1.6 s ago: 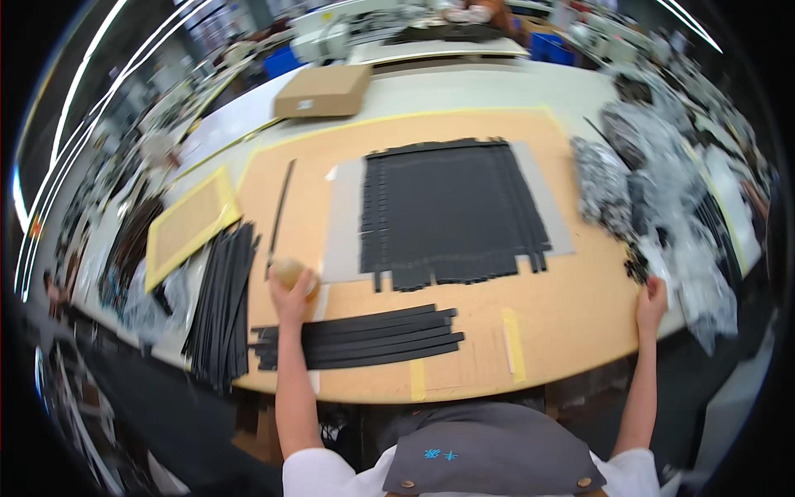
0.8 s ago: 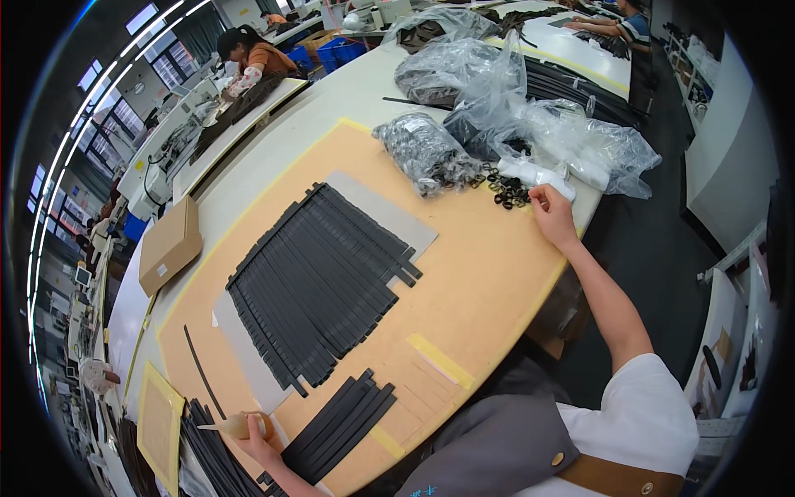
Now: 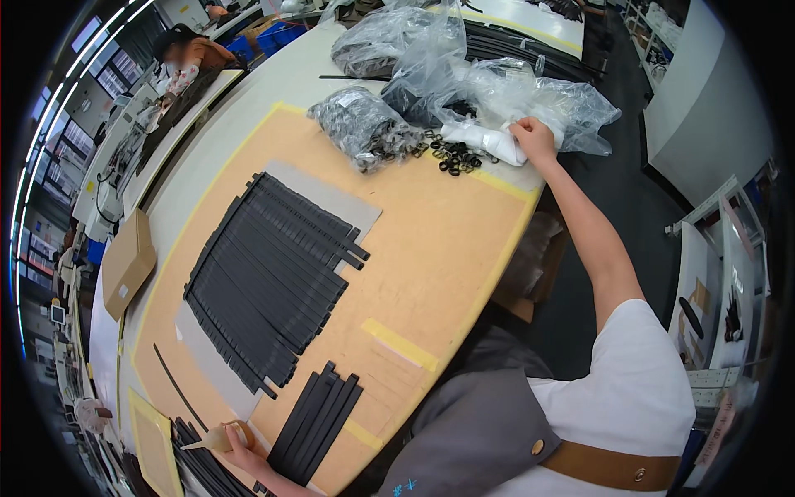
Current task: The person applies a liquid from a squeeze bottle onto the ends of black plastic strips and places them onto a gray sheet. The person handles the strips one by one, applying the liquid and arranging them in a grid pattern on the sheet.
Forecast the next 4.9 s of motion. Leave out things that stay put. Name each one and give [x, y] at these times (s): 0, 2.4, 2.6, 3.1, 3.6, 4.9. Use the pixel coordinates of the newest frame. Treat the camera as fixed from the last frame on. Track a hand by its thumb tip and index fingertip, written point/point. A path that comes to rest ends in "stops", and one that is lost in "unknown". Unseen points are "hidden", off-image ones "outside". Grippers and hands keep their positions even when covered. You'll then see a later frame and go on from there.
squeeze bottle of amber glue: [226, 437] [378, 317] stops
crumpled clear plastic bag: [528, 108] [467, 336] [462, 338] [449, 366] [451, 340] [442, 366]
left hand: [227, 427]/[221, 424] [466, 383]/[461, 330] [446, 380]/[448, 332] [437, 376]/[433, 326] [454, 380]/[451, 348] [446, 398]/[446, 368]
right hand: [510, 126]/[517, 127] [472, 299]/[456, 292] [476, 283]/[456, 280] [490, 366]/[442, 330] [474, 306]/[459, 297] unknown

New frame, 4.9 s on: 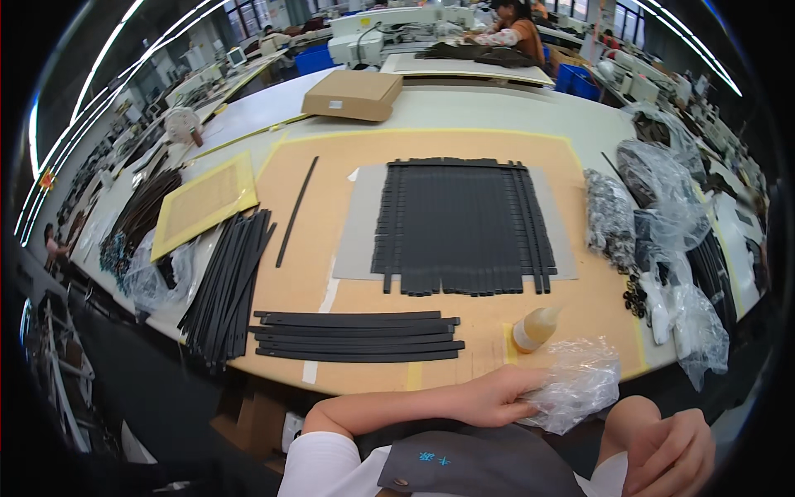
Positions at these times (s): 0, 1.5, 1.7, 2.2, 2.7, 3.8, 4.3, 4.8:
squeeze bottle of amber glue: [533, 331] hidden hidden hidden [567, 368] stops
crumpled clear plastic bag: [575, 384] [563, 316] [557, 322] [555, 329] [568, 356] stops
left hand: [537, 409]/[558, 392] [536, 327]/[552, 300] [547, 333]/[558, 303] [553, 343]/[568, 326] [559, 353]/[569, 338] [559, 363]/[570, 345] [555, 364]/[565, 348] [569, 354]/[563, 345]

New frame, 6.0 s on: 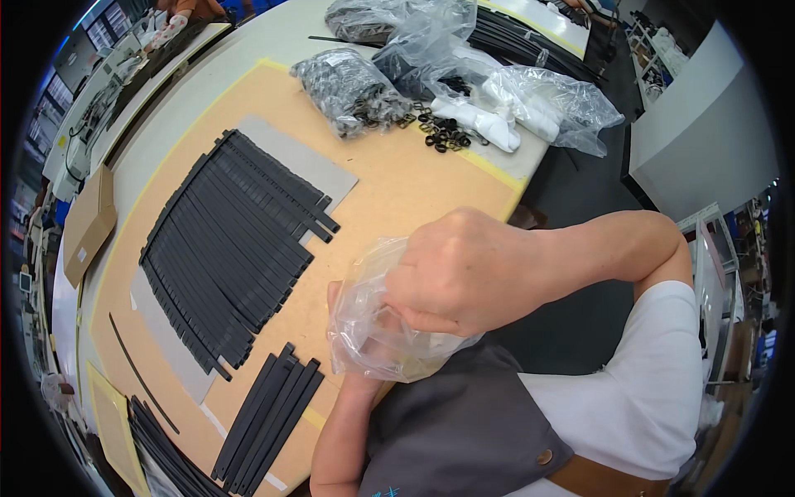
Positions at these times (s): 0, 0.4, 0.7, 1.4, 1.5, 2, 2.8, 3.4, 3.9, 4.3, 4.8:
crumpled clear plastic bag: [379, 317] [537, 31] [508, 81] stops
left hand: [394, 301]/[383, 297] [395, 296]/[378, 286] [395, 294]/[378, 285] [381, 329]/[345, 311] [336, 429]/[317, 409] unknown
right hand: [405, 300]/[435, 286] [542, 10]/[550, 7] [518, 65]/[515, 44] [559, 283]/[549, 242] [602, 472]/[582, 431] outside outside/[629, 491] outside outside outside/[587, 455] unknown

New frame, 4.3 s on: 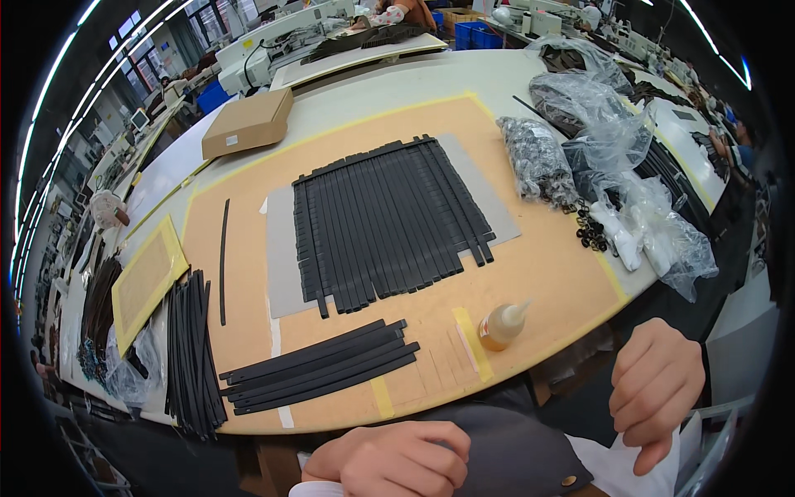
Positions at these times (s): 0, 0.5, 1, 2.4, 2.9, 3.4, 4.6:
squeeze bottle of amber glue: [502, 327] [502, 327] [502, 327] [492, 332] [471, 347] [484, 345] [475, 280]
left hand: outside [466, 489]/[467, 479] [460, 475]/[463, 466] [478, 366]/[463, 328] [443, 325]/[461, 324] [429, 311]/[463, 315] [537, 381]/[534, 380]

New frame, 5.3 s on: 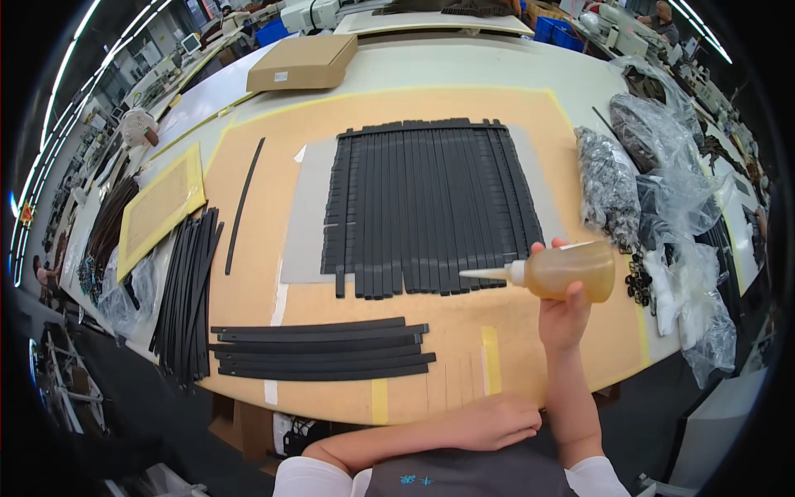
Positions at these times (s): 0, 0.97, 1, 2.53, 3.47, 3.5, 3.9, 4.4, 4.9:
squeeze bottle of amber glue: [565, 272] [586, 299] [587, 299] [580, 323] [615, 328] [615, 331] [610, 338] stops
black plastic strip: hidden [332, 346] [332, 343] [345, 356] [330, 332] [329, 332] [319, 345] stops
left hand: [530, 433]/[530, 427] [337, 351]/[334, 339] [337, 352]/[334, 339] [385, 376]/[387, 356] [347, 353]/[346, 339] [346, 354]/[345, 340] outside unknown
right hand: [581, 289]/[575, 240] [609, 306]/[593, 267] [608, 307]/[592, 268] [597, 334]/[587, 292] [621, 344]/[608, 331] [620, 346]/[606, 335] outside unknown

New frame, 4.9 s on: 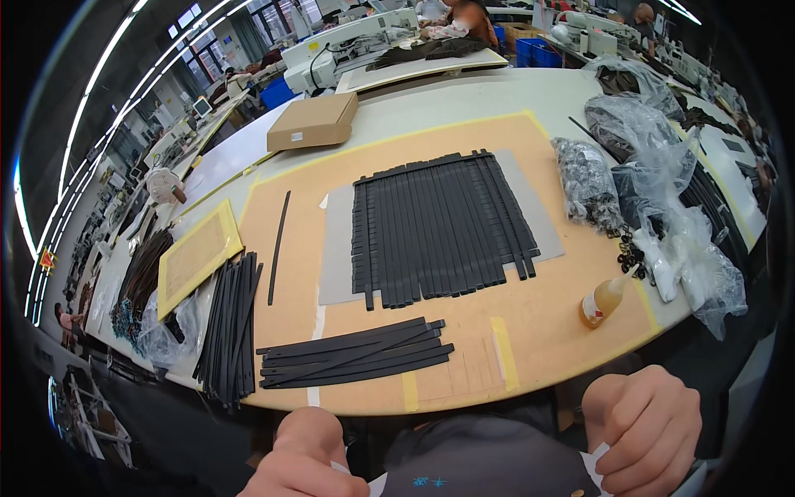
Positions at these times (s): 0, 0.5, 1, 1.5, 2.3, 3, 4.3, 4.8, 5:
squeeze bottle of amber glue: [601, 302] [601, 302] [601, 302] [601, 302] [601, 302] [601, 302] [605, 294] [621, 320] [611, 325]
left hand: outside outside outside outside outside outside [446, 443]/[450, 436] [375, 355]/[368, 344] [375, 355]/[367, 346]
right hand: outside/[619, 496] outside outside outside outside outside [624, 293]/[601, 278] [639, 338]/[634, 283] [620, 348]/[625, 282]

